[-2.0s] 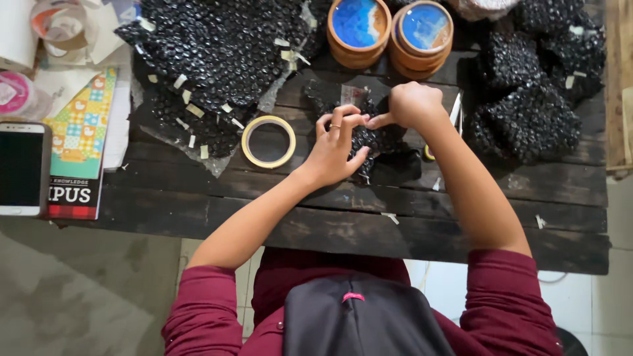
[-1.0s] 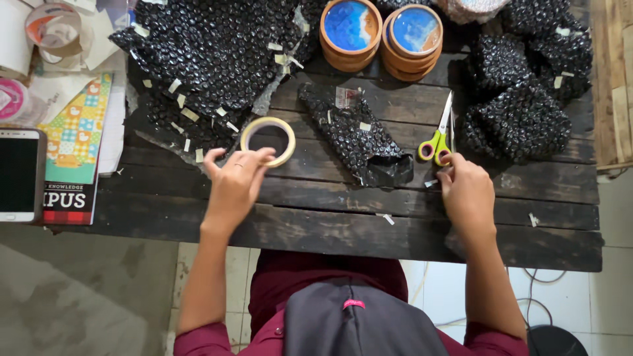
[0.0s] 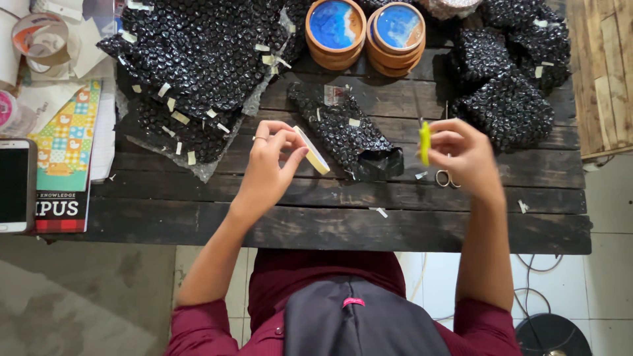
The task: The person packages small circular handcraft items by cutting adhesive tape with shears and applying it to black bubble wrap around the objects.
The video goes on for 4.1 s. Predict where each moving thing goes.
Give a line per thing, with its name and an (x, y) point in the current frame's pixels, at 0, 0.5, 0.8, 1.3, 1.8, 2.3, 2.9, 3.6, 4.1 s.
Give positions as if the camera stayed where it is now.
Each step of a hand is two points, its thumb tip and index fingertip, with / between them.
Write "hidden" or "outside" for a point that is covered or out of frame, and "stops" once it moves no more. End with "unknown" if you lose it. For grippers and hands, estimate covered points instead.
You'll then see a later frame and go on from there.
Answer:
masking tape roll: (311, 150) (310, 147) (317, 145) (318, 161) (322, 163) (322, 167) (323, 165) (300, 144) (277, 124)
green-handled scissors: (423, 136) (352, 150) (347, 155) (352, 144) (375, 156) (357, 153) (358, 150) (316, 160) (278, 137)
left hand: (304, 147)/(299, 147) (311, 142)/(303, 144) (312, 142)/(301, 148) (323, 144)/(313, 142) (328, 148)/(316, 145) (326, 150)/(313, 146) (331, 148)/(318, 145) (283, 119)/(285, 121) (197, 114)/(199, 121)
right hand: (421, 157)/(426, 127) (320, 171)/(337, 157) (314, 167)/(332, 157) (319, 166)/(332, 144) (381, 180)/(384, 149) (371, 172)/(376, 146) (371, 174)/(374, 139) (306, 169)/(310, 148) (286, 149)/(286, 122)

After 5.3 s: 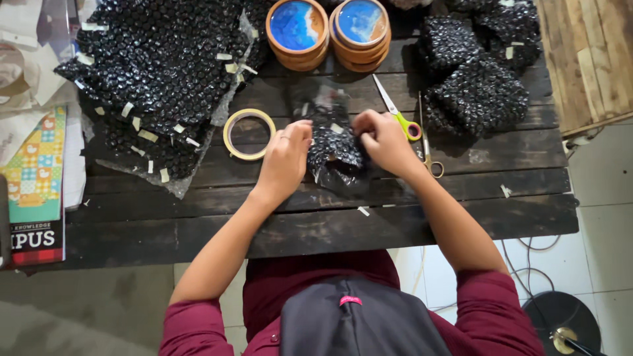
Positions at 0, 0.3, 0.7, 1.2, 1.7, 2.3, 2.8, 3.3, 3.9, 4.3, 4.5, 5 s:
coaster wrapped in black bubble wrap: (331, 136) (330, 136) (329, 129) (328, 126) (326, 124) (327, 124) (326, 122) (325, 119) (323, 118) (322, 116) (327, 122) (321, 113)
small piece of masking tape: (294, 148) (317, 149) (318, 150) (320, 152) (322, 153) (317, 149) (317, 147) (318, 147) (317, 146) (319, 155) (315, 154) (305, 153)
left hand: (311, 138)/(309, 136) (316, 146)/(316, 148) (326, 158)/(326, 159) (329, 160)/(328, 159) (320, 151)/(321, 152) (316, 148)/(319, 147) (318, 147)/(322, 144) (318, 145)/(319, 142) (319, 143)/(320, 140) (319, 152)/(319, 153) (307, 165)/(312, 162) (302, 151)/(303, 151)
right hand: (366, 137)/(354, 127) (378, 140)/(361, 137) (369, 156)/(353, 151) (365, 166)/(351, 155) (347, 172)/(347, 160) (328, 198)/(319, 165) (357, 154)/(349, 156) (338, 132)/(342, 127) (346, 127)/(356, 121) (354, 153)/(353, 141) (367, 169)/(361, 140) (357, 149)/(346, 125)

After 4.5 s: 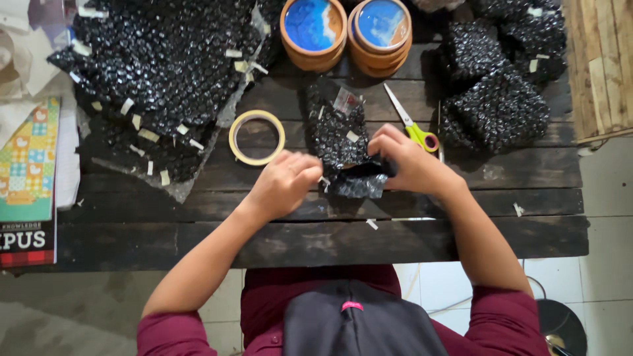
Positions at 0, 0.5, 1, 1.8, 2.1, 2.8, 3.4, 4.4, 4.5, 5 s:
coaster wrapped in black bubble wrap: (340, 136) (334, 126) (334, 126) (330, 123) (332, 124) (331, 124) (328, 119) (328, 117) stops
small piece of masking tape: (325, 169) (315, 166) hidden hidden (310, 165) hidden hidden (326, 148) (327, 133) (337, 107)
left hand: (316, 179)/(322, 176) (312, 163)/(312, 164) (318, 173)/(319, 171) (328, 167)/(326, 167) (307, 164)/(309, 162) (319, 168)/(323, 165) (319, 162)/(316, 159) (325, 146)/(326, 146) (322, 130)/(321, 134) (331, 102)/(331, 106)
right hand: (378, 184)/(374, 155) (368, 161)/(358, 137) (385, 161)/(361, 148) (372, 157)/(348, 152) (375, 157)/(350, 156) (356, 148)/(345, 148) (340, 131)/(346, 123) (333, 109)/(354, 102) (334, 108)/(352, 106) (353, 100)/(354, 101)

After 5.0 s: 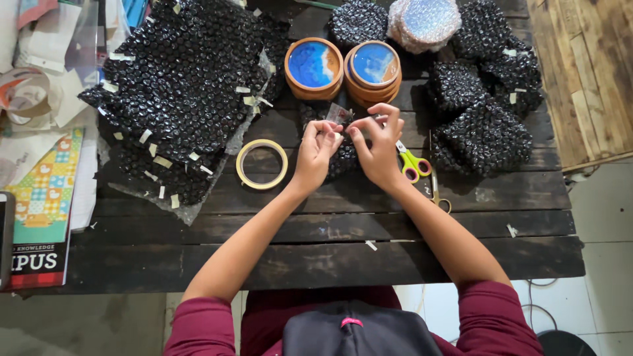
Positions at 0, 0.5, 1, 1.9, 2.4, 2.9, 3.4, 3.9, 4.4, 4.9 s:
coaster wrapped in black bubble wrap: (333, 144) (332, 145) (333, 145) (333, 144) (339, 157) (338, 154) (338, 156) (338, 155) stops
small piece of masking tape: (337, 135) (339, 137) (337, 134) hidden hidden (354, 137) (344, 156) stops
left hand: (331, 131)/(331, 134) (332, 131)/(334, 135) (332, 131)/(334, 131) (341, 167)/(337, 155) (339, 178)/(335, 171) (339, 174)/(337, 162) stops
right hand: (352, 129)/(352, 130) (334, 140)/(346, 134) (343, 135)/(344, 131) (358, 136)/(355, 139) (357, 141)/(357, 142) (359, 134)/(356, 130) (348, 157)/(352, 143) (349, 154)/(352, 141) (347, 149)/(350, 142) (349, 146)/(355, 144)

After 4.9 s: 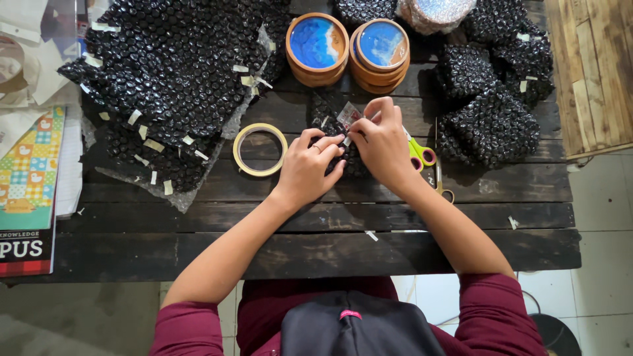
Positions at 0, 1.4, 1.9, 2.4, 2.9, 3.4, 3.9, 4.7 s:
masking tape roll: (260, 149) (260, 149) (263, 151) (276, 135) (332, 124) (347, 142) (351, 164) (357, 161)
green-handled scissors: (411, 141) (411, 141) (411, 141) (410, 140) (409, 134) (422, 158) (421, 166) (403, 194)
left hand: (342, 161)/(339, 154) (331, 148)/(324, 128) (280, 129)/(282, 120) (284, 147)/(283, 126) (298, 126)/(305, 95) (312, 132)/(323, 111) (343, 160)/(340, 149) (340, 154)/(336, 158)
right hand: (351, 133)/(358, 131) (365, 128)/(355, 114) (406, 139)/(400, 113) (414, 160)/(422, 141) (392, 141)/(400, 109) (372, 162)/(398, 149) (378, 163)/(398, 151) (348, 188)/(375, 184)

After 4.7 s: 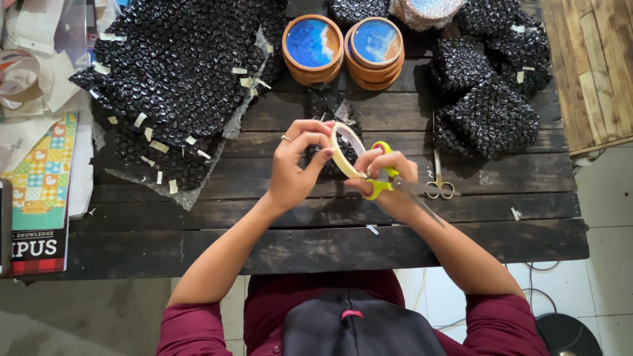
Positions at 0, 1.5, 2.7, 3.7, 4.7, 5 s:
masking tape roll: (349, 151) (309, 189) (300, 167) (271, 143) stops
green-handled scissors: (395, 182) (354, 162) (386, 126) (399, 134) stops
coaster wrapped in black bubble wrap: (334, 129) (334, 129) (334, 129) (334, 129) (338, 141) (339, 140)
small piece of masking tape: hidden (311, 167) hidden (337, 148) (361, 116) (360, 119)
left hand: (333, 145)/(329, 150) (314, 155)/(312, 157) (271, 125)/(274, 130) (332, 149)/(335, 145) (337, 140)/(336, 129) (340, 145)/(336, 125)
right hand: (342, 180)/(369, 174) (367, 188)/(371, 158) (380, 159)/(395, 132) (345, 147)/(334, 133) (358, 121)/(364, 122) (360, 124)/(364, 123)

